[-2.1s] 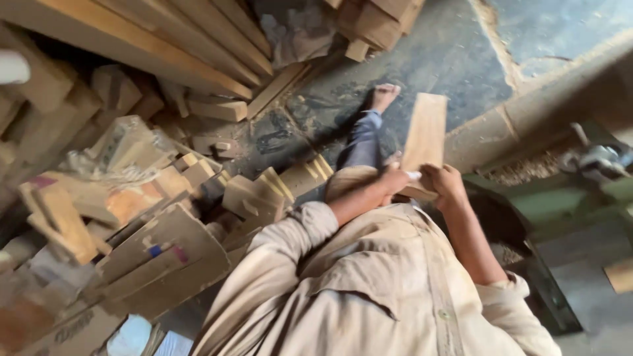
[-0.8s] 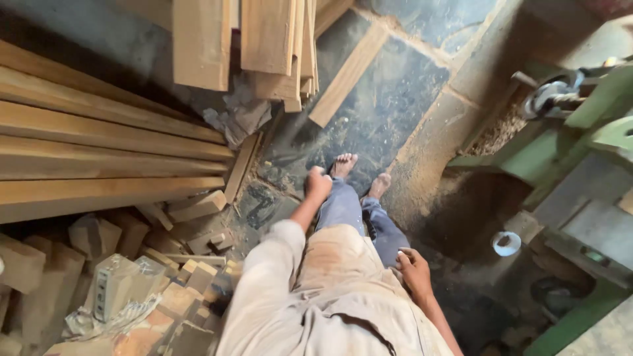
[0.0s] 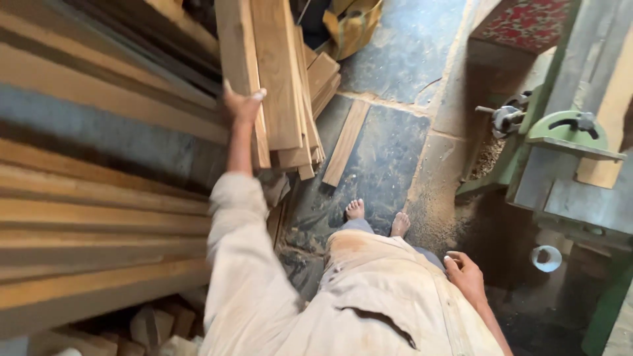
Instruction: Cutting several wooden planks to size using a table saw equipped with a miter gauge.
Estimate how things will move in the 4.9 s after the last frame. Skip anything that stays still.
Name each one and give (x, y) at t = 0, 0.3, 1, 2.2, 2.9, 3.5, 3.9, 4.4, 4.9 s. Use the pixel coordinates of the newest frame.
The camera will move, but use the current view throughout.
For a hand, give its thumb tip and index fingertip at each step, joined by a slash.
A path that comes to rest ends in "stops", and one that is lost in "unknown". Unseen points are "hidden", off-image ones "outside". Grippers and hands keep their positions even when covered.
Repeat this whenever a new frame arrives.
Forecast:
long brown wooden plank: (240, 74) (322, 100) (487, 181) (502, 172) (503, 162) (509, 157) (510, 153) stops
green miter gauge: (572, 135) (572, 135) (563, 140) (565, 151) (559, 130) (567, 125) (571, 120) (576, 119) (579, 115)
left hand: (262, 90)/(235, 79) (313, 155)/(302, 115) (433, 195)/(475, 171) (456, 185)/(499, 159) (515, 146)/(506, 138) (524, 143)/(508, 137) (526, 136)/(509, 131) (529, 132)/(510, 129) (529, 128)/(508, 126)
right hand: (447, 258)/(450, 253) (432, 236)/(435, 226) (513, 164)/(548, 140) (534, 168)/(557, 149) (546, 148)/(567, 134) (551, 142)/(568, 131) (554, 137)/(571, 126) (557, 133)/(572, 122) (557, 130)/(569, 119)

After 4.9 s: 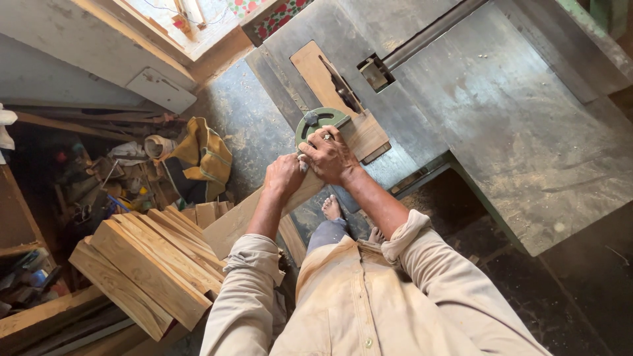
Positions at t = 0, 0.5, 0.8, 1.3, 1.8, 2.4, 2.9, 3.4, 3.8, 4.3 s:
long brown wooden plank: (302, 188) (300, 183) (297, 180) (293, 174) (287, 166) (277, 162) (305, 214) (259, 202) (311, 205) (312, 198)
green miter gauge: (318, 126) (317, 121) (314, 118) (310, 112) (305, 103) (295, 98) (328, 147) (331, 157) (331, 157) (329, 153)
left hand: (304, 159)/(298, 165) (301, 154)/(296, 161) (299, 151)/(294, 158) (295, 145)/(291, 152) (289, 136)/(285, 144) (284, 131)/(283, 137) (316, 184)/(309, 186) (250, 216)/(246, 214) (276, 223)/(282, 216) (288, 222)/(294, 216)
right hand: (302, 158)/(301, 147) (300, 154)/(298, 143) (297, 150)/(296, 140) (292, 143)/(291, 133) (287, 134)/(285, 124) (280, 126)/(278, 117) (311, 187)/(311, 172) (321, 252)/(316, 237) (313, 241)/(311, 229) (317, 194)/(314, 172)

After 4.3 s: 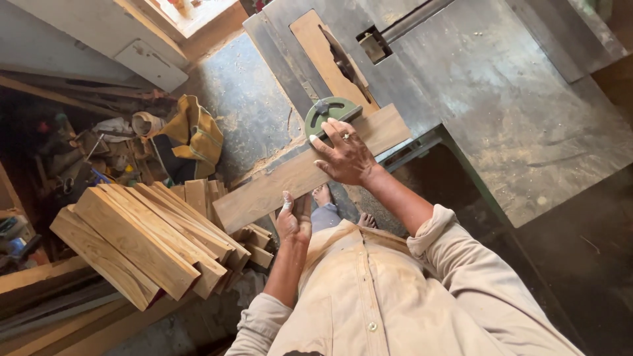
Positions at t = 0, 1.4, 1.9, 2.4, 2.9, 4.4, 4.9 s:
long brown wooden plank: (310, 169) (306, 175) (306, 169) (303, 169) (302, 166) (291, 154) (288, 147)
green miter gauge: (330, 116) (327, 109) (326, 105) (323, 102) (321, 98) (312, 84) (306, 76)
left hand: (284, 194)/(290, 189) (316, 140)/(307, 147) (315, 136)/(304, 143) (310, 131)/(301, 140) (308, 127)/(301, 137) (298, 112)/(291, 121) (292, 103)/(286, 111)
right hand: (316, 162)/(313, 139) (315, 139)/(313, 121) (313, 134)/(311, 119) (311, 129)/(308, 114) (309, 124)/(307, 110) (299, 107)/(297, 93) (292, 98)/(291, 84)

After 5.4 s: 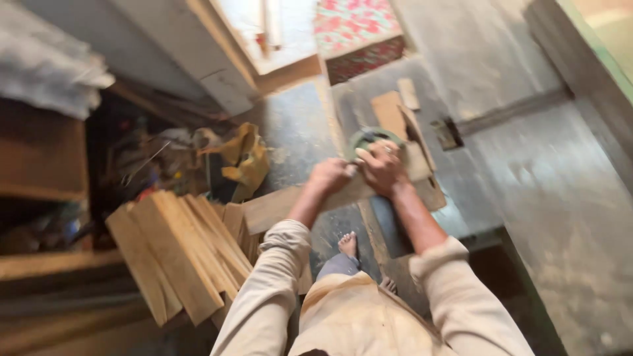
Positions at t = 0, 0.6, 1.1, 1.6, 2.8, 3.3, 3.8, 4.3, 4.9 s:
long brown wooden plank: (334, 192) (367, 293) (369, 292) (293, 218) stops
wooden plank with swirled grain: (176, 257) (176, 257) (176, 257) (178, 275) (380, 273) (403, 256) (402, 257) (401, 255) (401, 251)
green miter gauge: (374, 143) (398, 193) stops
thin wood offcut: (423, 148) (423, 148) (423, 148) (423, 148) (423, 148) (423, 148) (423, 148) (439, 156) (520, 225)
left hand: (355, 167)/(348, 170) (359, 278)/(351, 282) (257, 297)/(242, 290) (201, 275)/(165, 290) (307, 308)/(329, 286) (332, 289)/(358, 269) (330, 288)/(355, 269) (330, 286)/(355, 268) (329, 276)/(355, 258)
right hand: (360, 163)/(359, 152) (375, 321)/(357, 282) (349, 320)/(357, 296) (296, 318)/(306, 304) (398, 304)/(385, 297) (491, 277)/(487, 269) (468, 187)/(456, 177) (466, 180)/(450, 170) (528, 243)/(517, 236)

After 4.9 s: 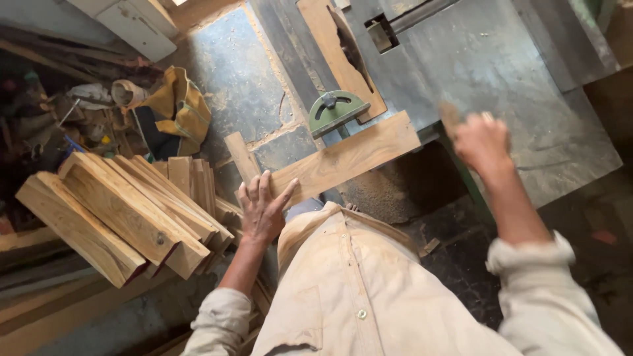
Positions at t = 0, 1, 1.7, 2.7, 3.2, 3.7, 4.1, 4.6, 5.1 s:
wooden plank with swirled grain: (341, 162) (360, 122) (359, 112) (353, 105) (352, 102) (350, 99) (348, 95) (346, 89) (344, 81)
green miter gauge: (336, 112) (332, 101) (329, 94) (326, 86) (325, 84) (321, 80) (318, 75) (317, 69) (314, 62)
left hand: (275, 201)/(297, 177) (320, 137)/(304, 134) (318, 122)/(305, 127) (314, 112)/(299, 122) (313, 109)/(298, 119) (310, 105)/(296, 115) (308, 100)/(293, 111) (305, 94)/(292, 104) (301, 87)/(289, 96)
right hand: (457, 134)/(448, 130) (319, 128)/(319, 108) (315, 121)/(316, 102) (312, 111)/(313, 94) (310, 106)/(311, 91) (308, 102)/(309, 87) (306, 96)/(307, 82) (302, 91)/(303, 76) (299, 84)/(300, 68)

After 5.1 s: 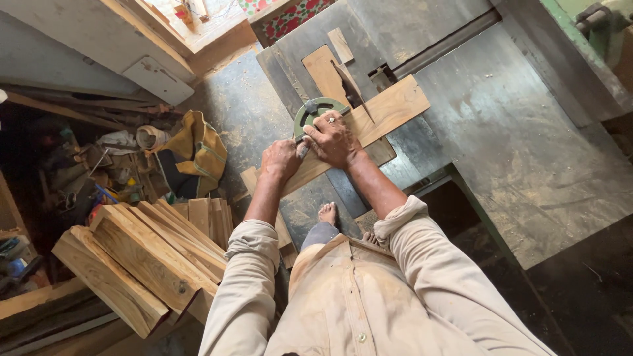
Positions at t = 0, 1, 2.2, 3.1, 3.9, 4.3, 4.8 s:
wooden plank with swirled grain: (348, 133) (305, 147) (320, 266) (338, 221) (346, 210) (344, 201) (341, 182)
green miter gauge: (318, 116) (310, 103) (348, 168) (348, 168) (348, 168) (345, 162) (337, 143)
left hand: (308, 141)/(297, 149) (299, 128)/(287, 137) (300, 260)/(294, 268) (347, 243)/(341, 228) (330, 219)/(301, 202) (324, 199)/(306, 203) (325, 172)/(312, 178)
right hand: (305, 140)/(305, 126) (296, 125)/(295, 111) (392, 97)/(381, 74) (352, 275)/(346, 243) (349, 221)/(351, 205) (330, 206)/(325, 181) (325, 174)/(321, 156)

